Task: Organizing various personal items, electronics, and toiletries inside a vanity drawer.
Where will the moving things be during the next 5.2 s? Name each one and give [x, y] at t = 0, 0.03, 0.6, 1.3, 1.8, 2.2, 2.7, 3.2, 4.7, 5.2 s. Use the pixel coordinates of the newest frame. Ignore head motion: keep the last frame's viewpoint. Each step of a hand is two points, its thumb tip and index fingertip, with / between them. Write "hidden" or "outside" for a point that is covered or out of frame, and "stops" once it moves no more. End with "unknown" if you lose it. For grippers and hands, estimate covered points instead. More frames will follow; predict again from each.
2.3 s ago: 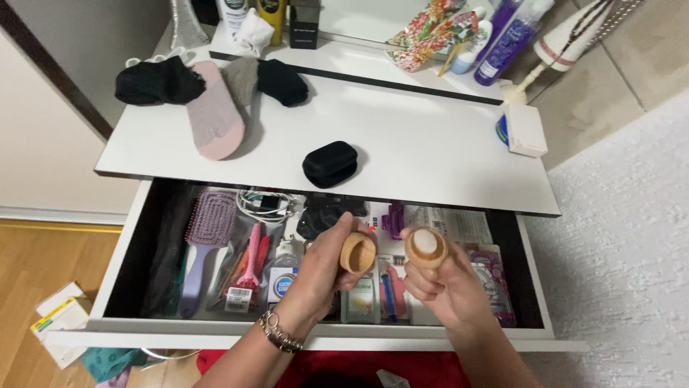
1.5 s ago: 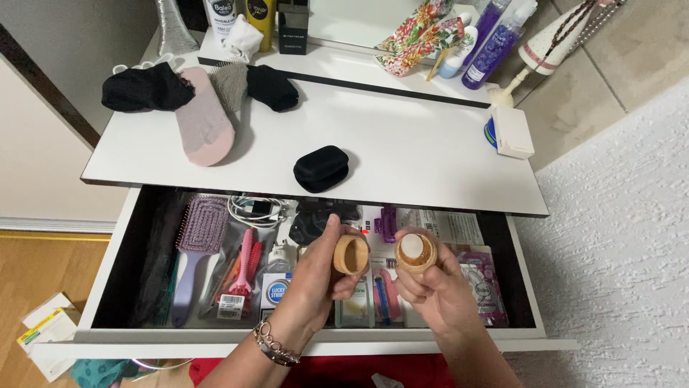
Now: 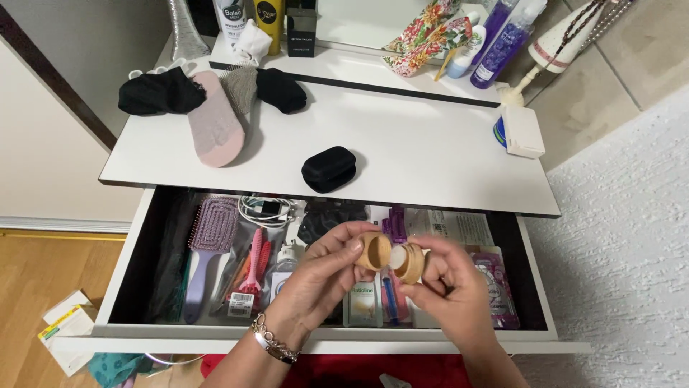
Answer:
small wooden container cap: [372, 251] [374, 251] [379, 259] [376, 256] [380, 257] [380, 255] [382, 253] [395, 259] [385, 260] [389, 264]
round wooden container base with white tip: [408, 262] [406, 263] [398, 264] [408, 265] [407, 267] [418, 260] [432, 257] [430, 260] [420, 266] [406, 270]
left hand: [362, 244]/[378, 232] [363, 246]/[378, 232] [381, 273]/[385, 240] [376, 266]/[384, 236] [382, 271]/[386, 237] [381, 269]/[385, 235] [384, 266]/[383, 235] [395, 277]/[400, 239] [384, 277]/[388, 239] [389, 282]/[390, 245]
right hand: [398, 287]/[410, 244] [398, 287]/[410, 244] [397, 282]/[407, 247] [403, 289]/[410, 243] [402, 292]/[406, 246] [418, 280]/[412, 243] [437, 275]/[422, 240] [444, 275]/[414, 244] [415, 288]/[416, 246] [404, 291]/[415, 250]

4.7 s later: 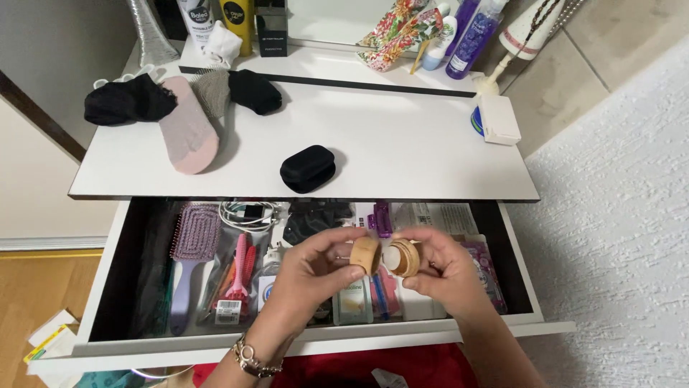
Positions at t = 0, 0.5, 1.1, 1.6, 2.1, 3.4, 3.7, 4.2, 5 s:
small wooden container cap: [365, 255] [369, 259] [365, 265] [362, 269] [361, 264] [350, 262] stops
round wooden container base with white tip: [402, 259] [389, 264] [383, 271] [379, 273] [380, 270] [370, 265] stops
left hand: [365, 273]/[367, 234] [370, 277]/[369, 240] [364, 277]/[366, 249] [360, 272]/[361, 255] [363, 280]/[359, 249] [348, 264]/[357, 250] [342, 253]/[353, 261] [356, 280]/[353, 245] [352, 277]/[350, 244]
right hand: [398, 281]/[397, 239] [388, 285]/[396, 244] [383, 290]/[391, 251] [379, 285]/[387, 255] [379, 288]/[388, 252] [374, 287]/[371, 244] [373, 285]/[373, 247] [370, 292]/[372, 245] [362, 288]/[365, 245]

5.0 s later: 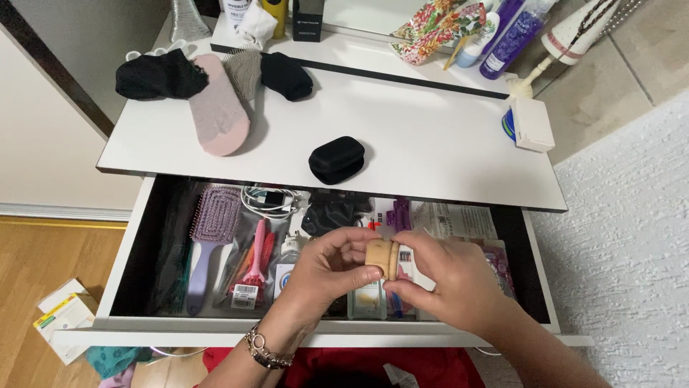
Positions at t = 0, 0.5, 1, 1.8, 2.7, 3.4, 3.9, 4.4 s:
small wooden container cap: [378, 258] [374, 261] [368, 188] hidden hidden hidden hidden hidden
round wooden container base with white tip: [394, 261] [390, 263] [380, 188] hidden hidden hidden hidden [353, 250]
small black zip case: [337, 160] [337, 160] [341, 158] [342, 158] [327, 215] [312, 253] [320, 251] [327, 244]
left hand: [380, 273]/[378, 239] [371, 263]/[381, 248] [336, 182]/[325, 135] [351, 156]/[336, 139] [317, 202]/[326, 198] [292, 223]/[321, 227] [322, 236]/[330, 223] [348, 253]/[342, 224]
right hand: [387, 284]/[393, 241] [388, 285]/[394, 243] [378, 207]/[390, 186] [348, 174]/[357, 155] [369, 211]/[361, 173] [334, 269]/[323, 229] [342, 268]/[338, 224] [355, 268]/[354, 230]

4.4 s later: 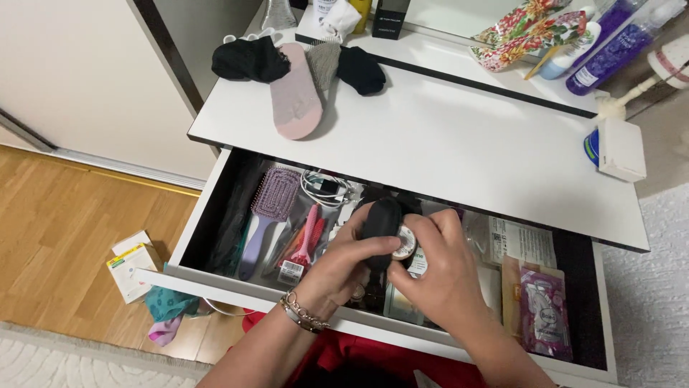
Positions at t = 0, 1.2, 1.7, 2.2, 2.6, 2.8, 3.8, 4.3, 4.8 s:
round wooden container base with white tip: [403, 242] [459, 234] [449, 244] [487, 243] [541, 232] [501, 227] [439, 204] stops
small black zip case: [380, 231] [402, 230] [396, 142] [390, 142] [406, 140] [405, 142] [392, 207] [391, 235] [391, 250]
left hand: [399, 243]/[395, 215] [390, 192]/[402, 194] [406, 135]/[386, 104] [393, 129]/[378, 104] [411, 158]/[399, 125] [401, 171]/[398, 122] [393, 228]/[386, 185] [380, 227]/[387, 223] [381, 245]/[380, 239]
right hand: [401, 260]/[407, 223] [436, 257]/[451, 220] [435, 267]/[441, 235] [468, 256]/[483, 242] [530, 237]/[542, 244] [489, 241]/[498, 231] [434, 213]/[447, 217] [432, 228]/[433, 222] [394, 285]/[410, 273]

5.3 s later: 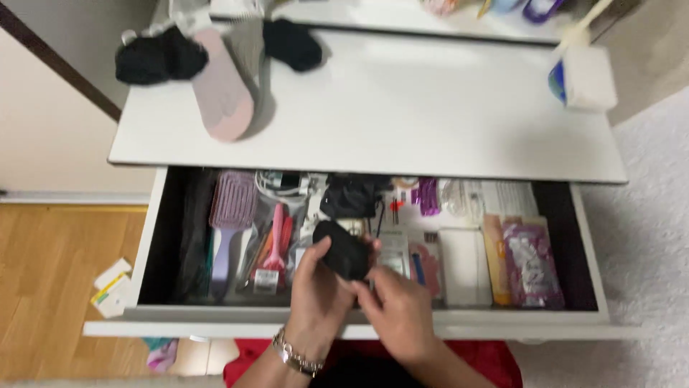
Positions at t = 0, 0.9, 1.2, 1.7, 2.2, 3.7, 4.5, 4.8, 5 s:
small black zip case: [341, 249] [363, 265] [373, 253] [365, 252] [357, 253] [532, 197] [537, 193] stops
left hand: [329, 241]/[355, 234] [344, 253]/[336, 228] [368, 255]/[356, 218] [368, 237]/[366, 216] [351, 226]/[355, 224] [385, 261]/[384, 228] [336, 267]/[342, 250] [342, 272]/[349, 260] [331, 277]/[338, 266]
right hand: [358, 285]/[370, 284] [373, 297]/[394, 327] [389, 304]/[398, 313] [383, 300]/[388, 301] [376, 301]/[379, 301] [511, 200]/[537, 218] [485, 217]/[486, 222] [438, 227]/[427, 227] [436, 228]/[426, 224]

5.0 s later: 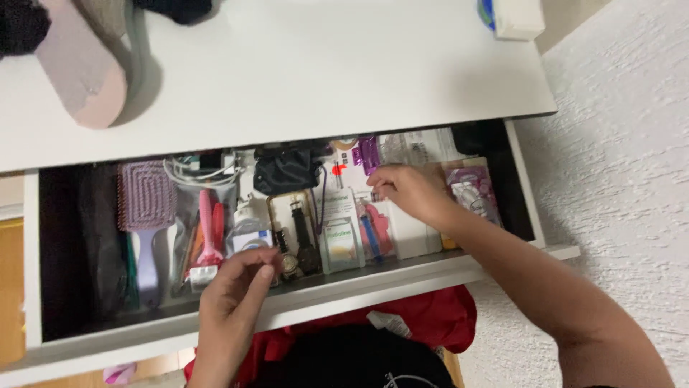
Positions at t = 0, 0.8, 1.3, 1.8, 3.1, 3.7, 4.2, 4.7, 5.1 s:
pink and gray ankle sock: [82, 65] [82, 65] [82, 65] [82, 65] [53, 58] outside [5, 353] [5, 362] outside
black sock: [21, 27] [21, 27] [21, 27] [21, 27] [21, 27] [21, 27] outside outside outside
left hand: [266, 270]/[275, 254] [271, 272]/[280, 260] [273, 273]/[281, 260] [211, 281]/[208, 266] [171, 281]/[177, 266] [46, 283]/[66, 255] outside/[25, 324] [8, 360]/[21, 328] outside/[5, 234]
right hand: [379, 190]/[369, 187] [381, 182]/[378, 189] [375, 181]/[371, 186] [344, 180]/[341, 181] [108, 75]/[147, 96] [135, 244]/[143, 253] [24, 19]/outside outside outside

